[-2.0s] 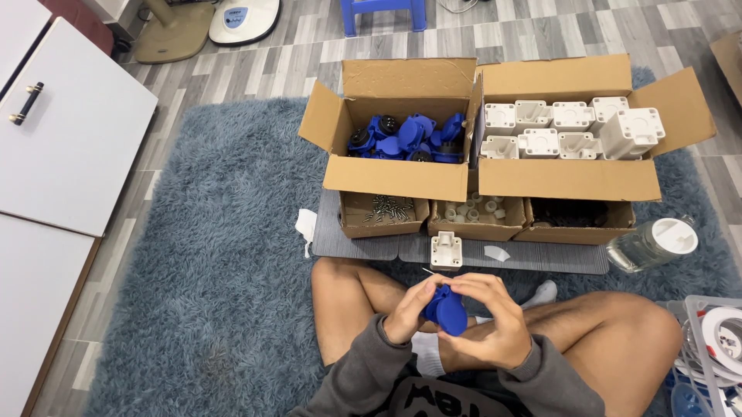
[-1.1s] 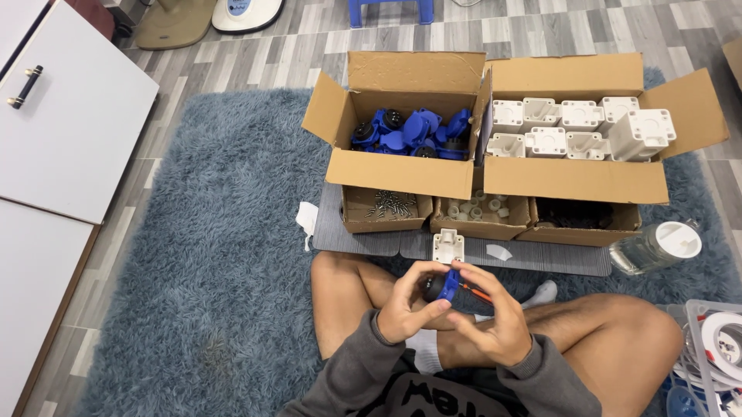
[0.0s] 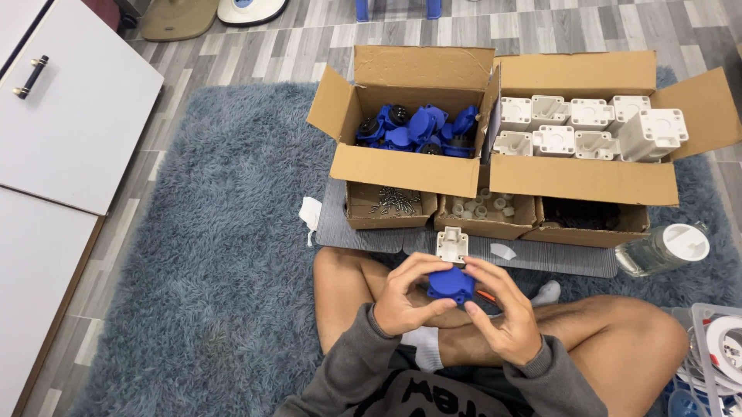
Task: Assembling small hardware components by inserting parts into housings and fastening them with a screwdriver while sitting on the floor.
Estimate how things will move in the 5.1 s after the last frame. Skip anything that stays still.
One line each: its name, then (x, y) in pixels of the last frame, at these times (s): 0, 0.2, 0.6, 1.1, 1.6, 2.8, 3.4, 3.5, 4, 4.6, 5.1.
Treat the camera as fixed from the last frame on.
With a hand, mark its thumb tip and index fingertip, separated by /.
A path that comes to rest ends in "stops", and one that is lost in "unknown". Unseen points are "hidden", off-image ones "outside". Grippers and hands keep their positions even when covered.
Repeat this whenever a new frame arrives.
blue flip-lid socket: (450, 285) (452, 284) (452, 286) (452, 284) (445, 288) (449, 295) (450, 303) (451, 303) (451, 297) (449, 289) (452, 284)
left hand: (453, 306)/(451, 268) (455, 308)/(452, 269) (448, 296)/(450, 258) (444, 304)/(448, 266) (441, 307)/(449, 272) (436, 286)/(459, 268) (439, 283)/(462, 293) (439, 284)/(462, 293) (435, 289)/(458, 274) (458, 314)/(454, 273) (452, 305)/(452, 271)
right hand: (466, 305)/(467, 267) (465, 303)/(469, 265) (465, 304)/(466, 282) (465, 311)/(476, 279) (465, 304)/(467, 266) (437, 312)/(445, 273) (493, 283)/(468, 289) (493, 283)/(469, 290) (441, 320)/(455, 275) (472, 297)/(469, 270) (475, 301)/(472, 270)

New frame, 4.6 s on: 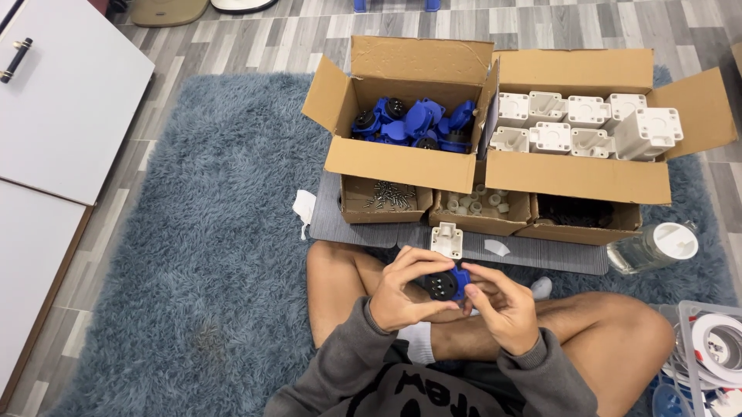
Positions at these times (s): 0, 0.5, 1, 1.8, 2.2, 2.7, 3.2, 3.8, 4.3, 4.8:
blue flip-lid socket: (446, 284) (450, 279) (450, 276) (448, 280) (445, 281) (442, 284) (441, 288) (414, 251) (387, 132) (389, 140)
left hand: (455, 309)/(452, 268) (449, 299)/(451, 266) (443, 290)/(445, 254) (444, 302)/(445, 263) (444, 302)/(448, 261) (442, 304)/(447, 260) (441, 306)/(432, 268) (429, 270)/(407, 225) (407, 144)/(388, 106) (428, 204)/(422, 179)
right hand: (468, 292)/(466, 266) (472, 296)/(470, 265) (465, 299)/(466, 272) (468, 299)/(472, 261) (465, 299)/(465, 269) (453, 310)/(459, 271) (459, 306)/(462, 272) (445, 327)/(441, 311) (450, 325)/(449, 310) (449, 322)/(449, 308)

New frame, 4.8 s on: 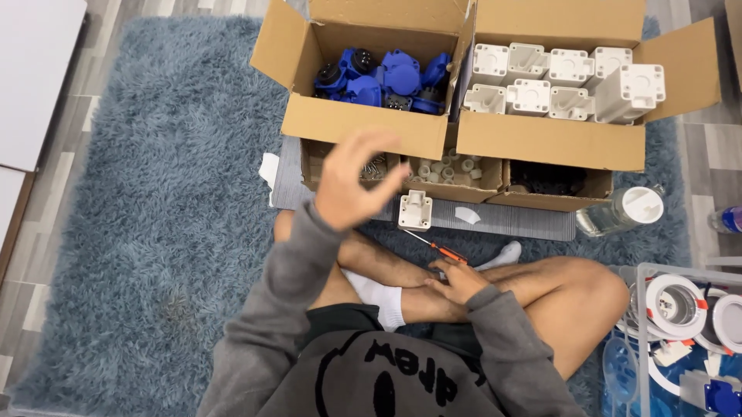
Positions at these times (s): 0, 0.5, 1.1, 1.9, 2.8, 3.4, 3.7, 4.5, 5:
white plastic housing: (415, 211) (415, 211) (420, 213) (419, 211) (421, 196) (417, 205) stops
left hand: (407, 168)/(400, 140) (432, 233)/(403, 189) (434, 239)/(419, 192) (434, 234)/(421, 201) (437, 230)/(421, 191) (437, 237)/(420, 197) stops
right hand: (429, 280)/(430, 266) (456, 244)/(454, 237) (454, 225)/(459, 215) (461, 228)/(460, 226) (446, 206)/(444, 201) (441, 222)/(435, 219) stops

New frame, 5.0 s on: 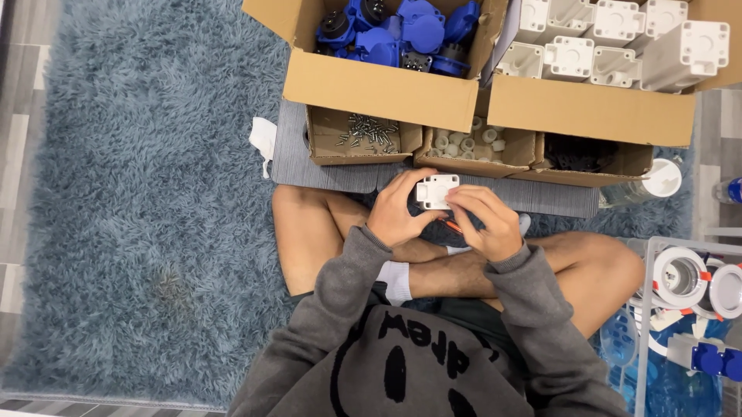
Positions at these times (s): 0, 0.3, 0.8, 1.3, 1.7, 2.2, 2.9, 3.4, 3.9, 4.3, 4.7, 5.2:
white plastic housing: (438, 192) (435, 191) (433, 191) (432, 193) (431, 196) (430, 196) (432, 198) (431, 199) (436, 199) (433, 202) (435, 224) (442, 232)
left hand: (446, 214)/(435, 172) (442, 213)/(432, 171) (440, 213)/(433, 171) (441, 215)/(432, 172) (442, 217)/(431, 173) (439, 218)/(430, 175) (440, 218)/(431, 176) (439, 221)/(429, 177) (442, 221)/(434, 177) (442, 222)/(436, 180) (448, 245)/(440, 200) (437, 262)/(427, 195)
right hand: (454, 201)/(449, 199) (463, 188)/(461, 181) (444, 175)/(438, 167) (443, 178)/(436, 171) (442, 181)/(435, 175) (442, 181)/(435, 176) (444, 183)/(436, 177) (443, 184)/(436, 180) (464, 194)/(458, 194) (477, 198)/(469, 195) (462, 222)/(456, 200) (438, 253)/(448, 214)

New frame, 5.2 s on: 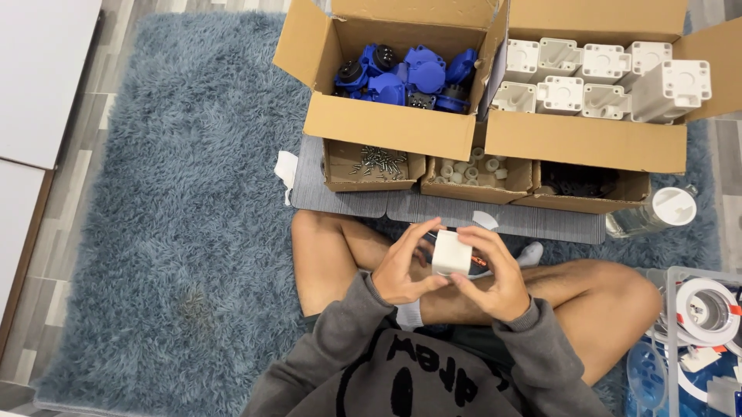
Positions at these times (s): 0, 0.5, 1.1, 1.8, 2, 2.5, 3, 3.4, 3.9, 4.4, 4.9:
left hand: (448, 281)/(437, 217) (449, 282)/(440, 237) (446, 289)/(439, 242) (446, 282)/(443, 236) (449, 283)/(447, 242) (442, 283)/(438, 227) (444, 285)/(439, 228) (441, 288)/(440, 247) (439, 279)/(437, 229) (446, 286)/(443, 242) (446, 288)/(439, 238)
right hand: (450, 274)/(458, 236) (455, 271)/(463, 230) (461, 289)/(460, 233) (454, 283)/(459, 247) (474, 272)/(468, 227) (454, 287)/(460, 251) (447, 286)/(461, 244) (466, 285)/(465, 227) (448, 287)/(454, 251) (459, 275)/(463, 238) (465, 275)/(469, 227)

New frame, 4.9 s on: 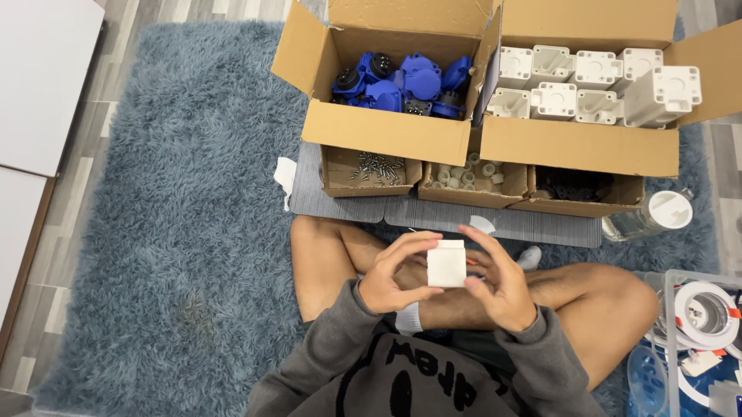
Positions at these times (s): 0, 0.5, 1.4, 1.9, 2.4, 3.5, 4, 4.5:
white plastic housing: (446, 264) (441, 266) (619, 63) (668, 38) (660, 44) (650, 55) stops
left hand: (445, 291)/(437, 241) (436, 276)/(436, 234) (434, 274)/(445, 259) (430, 266)/(442, 264) (436, 272)/(446, 265) (444, 277)/(447, 265) (440, 285)/(443, 272) (432, 275)/(434, 260)
right hand: (463, 278)/(466, 231) (444, 290)/(452, 245) (633, 106)/(682, 41) (694, 42)/(699, 5) (695, 50)/(697, 13) unknown

